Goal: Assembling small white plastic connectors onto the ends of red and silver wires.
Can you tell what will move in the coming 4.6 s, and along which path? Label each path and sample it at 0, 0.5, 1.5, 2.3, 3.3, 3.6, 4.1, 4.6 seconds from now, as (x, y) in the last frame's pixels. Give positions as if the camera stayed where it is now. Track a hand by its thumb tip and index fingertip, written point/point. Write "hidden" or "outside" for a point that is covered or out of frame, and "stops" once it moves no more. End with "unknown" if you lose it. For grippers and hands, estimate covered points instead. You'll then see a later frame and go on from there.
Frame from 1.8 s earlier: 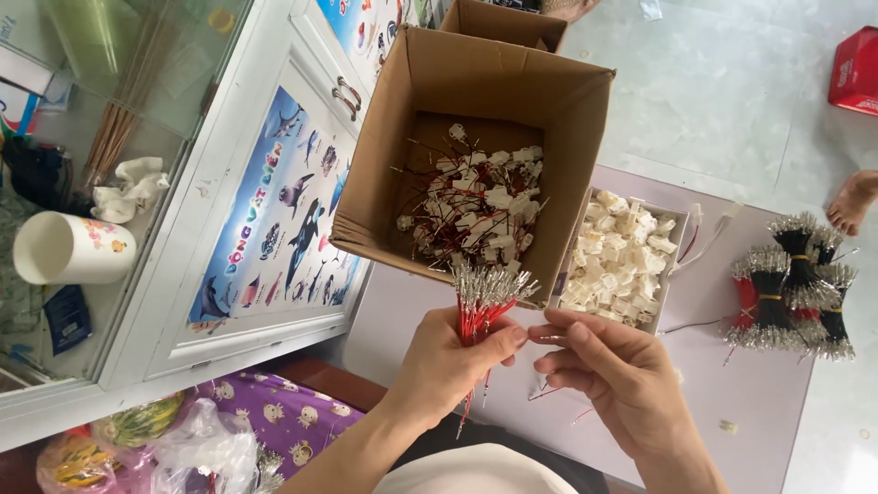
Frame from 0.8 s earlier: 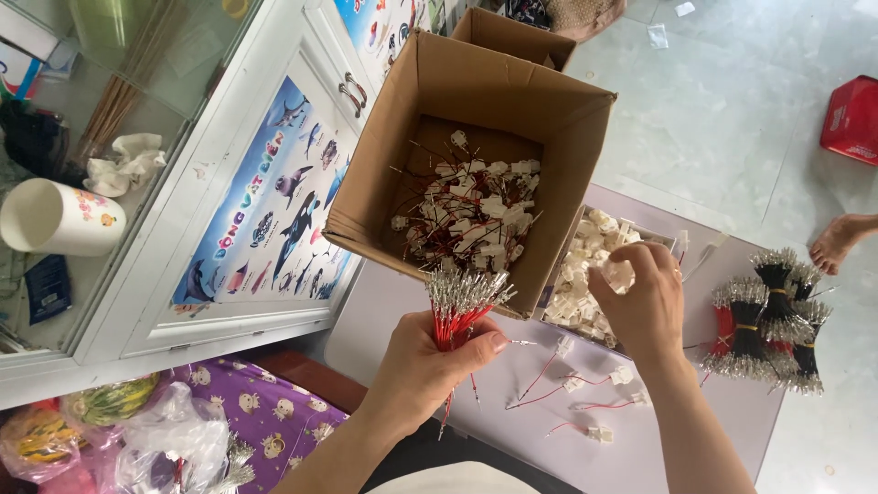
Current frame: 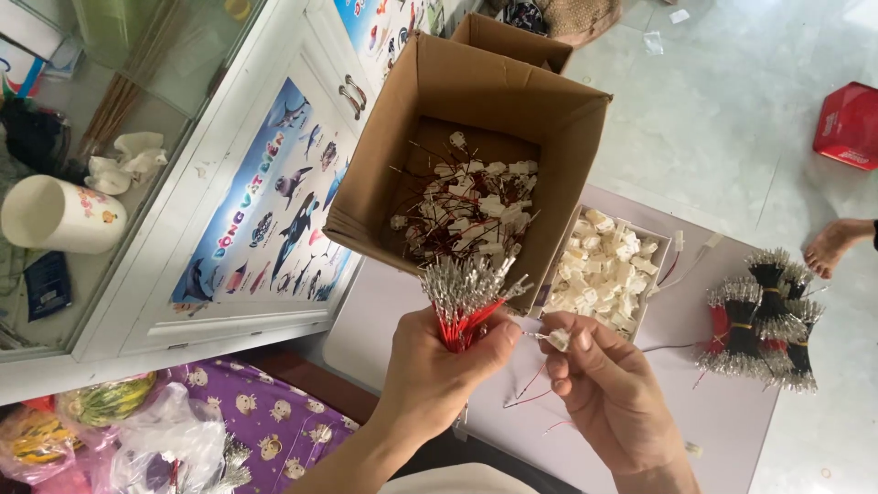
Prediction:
bundle of red wires with silver tips: (461, 313) (468, 314) (439, 301) (493, 313) (464, 299) (461, 301) (463, 304) (474, 299)
small white plastic connector: (558, 339) (557, 355) (561, 365) (579, 347) stops
left hand: (509, 333)/(512, 336) (511, 337)/(508, 340) (487, 319)/(498, 330) (513, 321)/(513, 343) (506, 321)/(506, 327) (505, 326)/(505, 331) (508, 330)/(505, 341) (501, 313)/(512, 319)
right hand: (584, 334)/(550, 320) (583, 325)/(551, 357) (577, 347)/(563, 368) (632, 282)/(646, 267) (585, 342)/(558, 302) (581, 346)/(560, 315) (574, 353)/(569, 313) (578, 354)/(575, 321)

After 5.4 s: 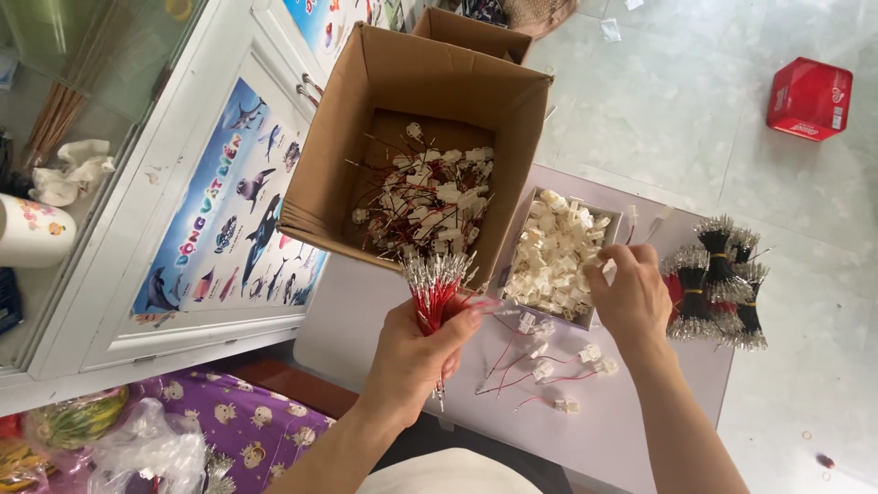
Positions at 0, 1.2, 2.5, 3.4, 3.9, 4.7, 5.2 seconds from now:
bundle of red wires with silver tips: (434, 295) (458, 329) (488, 367) (407, 298) (426, 301) (455, 318) (472, 328)
small white plastic connector: (608, 268) (548, 340) hidden (534, 364) (540, 365) hidden hidden
small white plastic connector: hidden hidden hidden hidden (606, 266) (574, 338) (559, 343)
left hand: (471, 313)/(473, 320) (497, 348)/(488, 345) (503, 373)/(490, 356) (429, 295)/(454, 302) (464, 317)/(465, 322) (497, 344)/(497, 346) (508, 359)/(505, 353)
right hand: (593, 269)/(606, 255) (581, 322)/(547, 325) (552, 303)/(529, 340) (542, 334)/(542, 365) (592, 265)/(604, 252) (575, 338)/(555, 321) (579, 337)/(549, 325)

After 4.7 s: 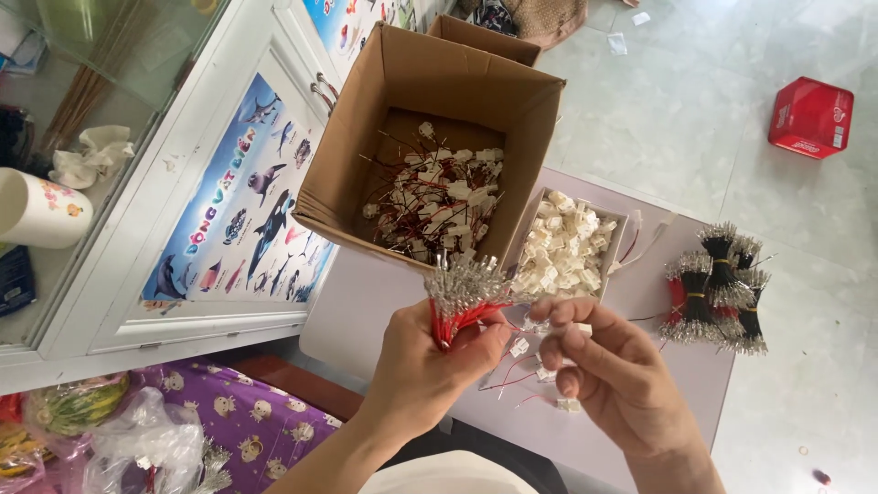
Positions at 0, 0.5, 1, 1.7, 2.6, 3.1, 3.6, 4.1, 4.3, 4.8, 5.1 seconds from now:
bundle of red wires with silver tips: (462, 306) (480, 316) (487, 315) (423, 286) (469, 296) (475, 302) (476, 295) (487, 301) (475, 294) (466, 297) (477, 298)
small white plastic connector: (579, 331) (564, 336) (540, 331) hidden hidden hidden hidden hidden hidden hidden hidden
small white plastic connector: hidden hidden hidden hidden (570, 326) (568, 312) (558, 311) (546, 315) (548, 317) (547, 314) (536, 317)
left hand: (503, 332)/(503, 335) (515, 347)/(512, 341) (517, 339)/(515, 339) (441, 285)/(451, 300) (519, 320)/(517, 329) (528, 321)/(524, 326) (527, 313)/(522, 317) (521, 307)/(523, 319) (517, 310)/(521, 312) (509, 311)/(511, 316) (517, 315)/(516, 325)
right hand: (580, 331)/(560, 314) (584, 330)/(554, 318) (560, 330)/(538, 321) (571, 318)/(578, 310) (592, 299)/(571, 297) (595, 292)/(575, 292) (586, 291)/(571, 289) (578, 300)/(560, 293) (581, 300)/(561, 295) (581, 300)/(561, 295) (563, 302)/(548, 299)

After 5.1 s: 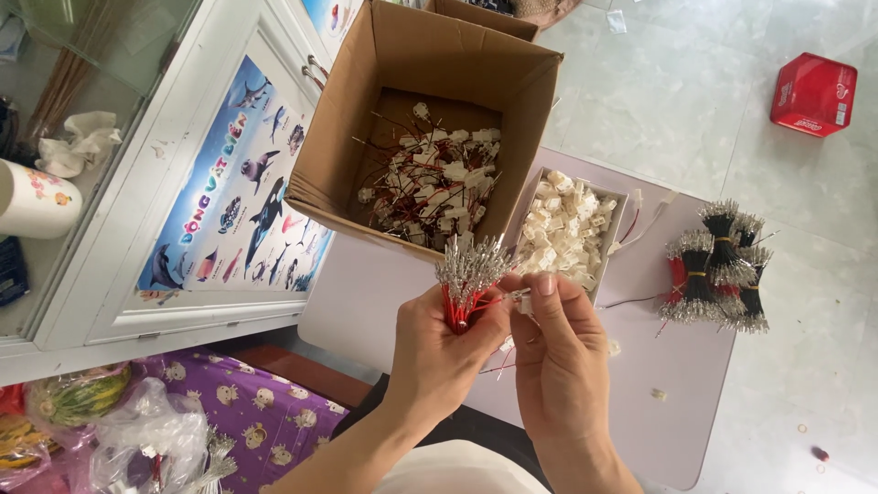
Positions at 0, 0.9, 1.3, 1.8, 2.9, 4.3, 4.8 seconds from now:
bundle of red wires with silver tips: (465, 285) (421, 273) (427, 281) (448, 292) (446, 284) (418, 273) (446, 288)
left hand: (505, 302)/(505, 311) (449, 277)/(448, 303) (469, 293)/(472, 295) (489, 309)/(482, 311) (482, 316)/(477, 327) (454, 283)/(457, 293) (496, 301)/(496, 306)
right hand: (553, 288)/(537, 286) (564, 254)/(578, 248) (549, 264)/(555, 252) (545, 313)/(520, 292) (543, 322)/(527, 301) (554, 265)/(554, 249) (565, 297)/(537, 284)

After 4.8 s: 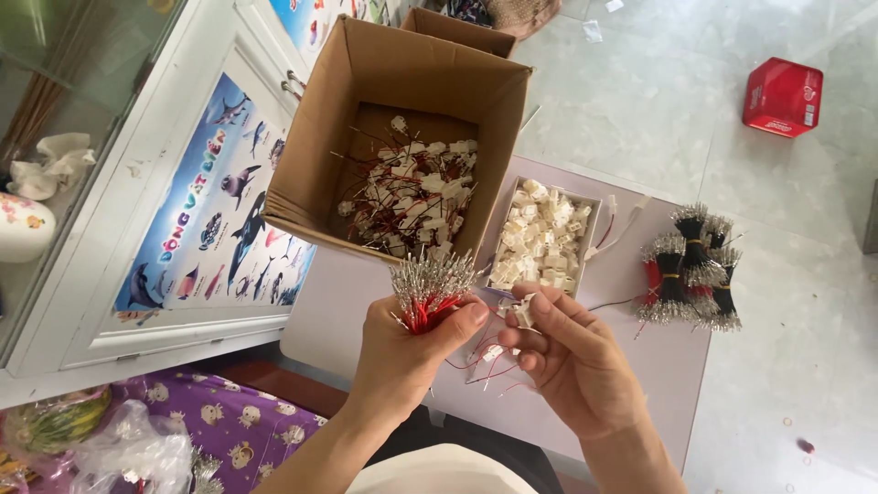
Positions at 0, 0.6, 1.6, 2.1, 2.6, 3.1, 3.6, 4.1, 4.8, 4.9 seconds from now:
bundle of red wires with silver tips: (429, 298) (428, 299) (454, 308) (406, 280) (428, 289) (450, 295) (471, 306) (463, 302) (476, 314) (476, 311)
left hand: (478, 310)/(479, 314) (474, 311)/(474, 327) (479, 315)/(477, 328) (433, 280)/(440, 293) (472, 309)/(468, 316) (496, 320)/(488, 321) (498, 324)/(492, 325) (500, 325)/(490, 329) (505, 340)/(502, 322) (504, 328)/(500, 321)
right hand: (547, 303)/(521, 291) (554, 306)/(536, 296) (533, 318)/(519, 313) (560, 286)/(560, 276) (566, 276)/(562, 263) (541, 326)/(527, 321) (567, 336)/(546, 321) (559, 347)/(546, 320) (551, 334)/(537, 306) (546, 329)/(527, 308)

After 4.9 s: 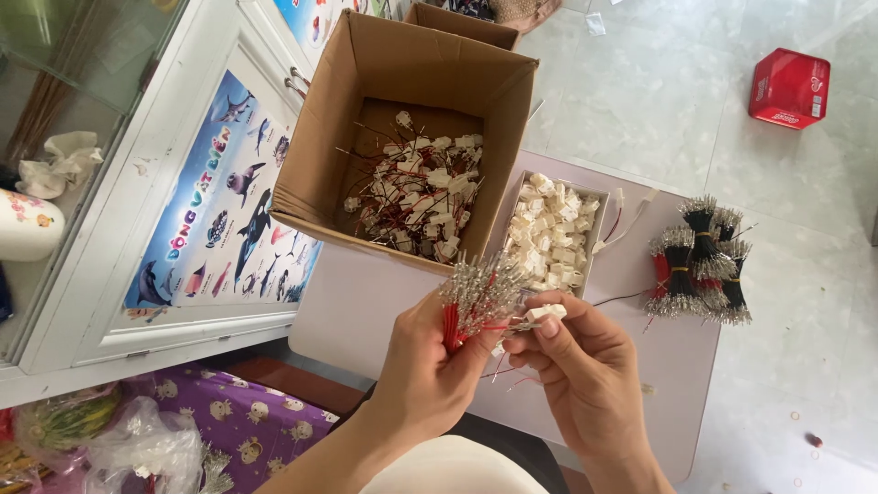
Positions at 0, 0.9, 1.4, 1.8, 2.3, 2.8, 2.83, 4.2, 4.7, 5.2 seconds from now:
bundle of red wires with silver tips: (475, 305) (477, 300) (487, 302) (448, 291) (421, 278) (438, 280) (438, 280) (465, 296) (479, 302) (485, 301)
left hand: (503, 322)/(498, 315) (502, 312)/(494, 314) (511, 315)/(507, 310) (479, 301)/(483, 309) (442, 281)/(449, 293) (467, 300)/(481, 306) (469, 301)/(482, 306) (492, 324)/(486, 333) (497, 328)/(491, 342) (502, 326)/(498, 334)
right hand: (546, 323)/(527, 301) (570, 314)/(542, 307) (543, 318)/(520, 305) (546, 324)/(526, 314) (566, 270)/(570, 257) (561, 241)/(572, 232) (562, 242)/(572, 234) (556, 308)/(532, 295) (563, 304)/(546, 291) (545, 312)/(548, 306)

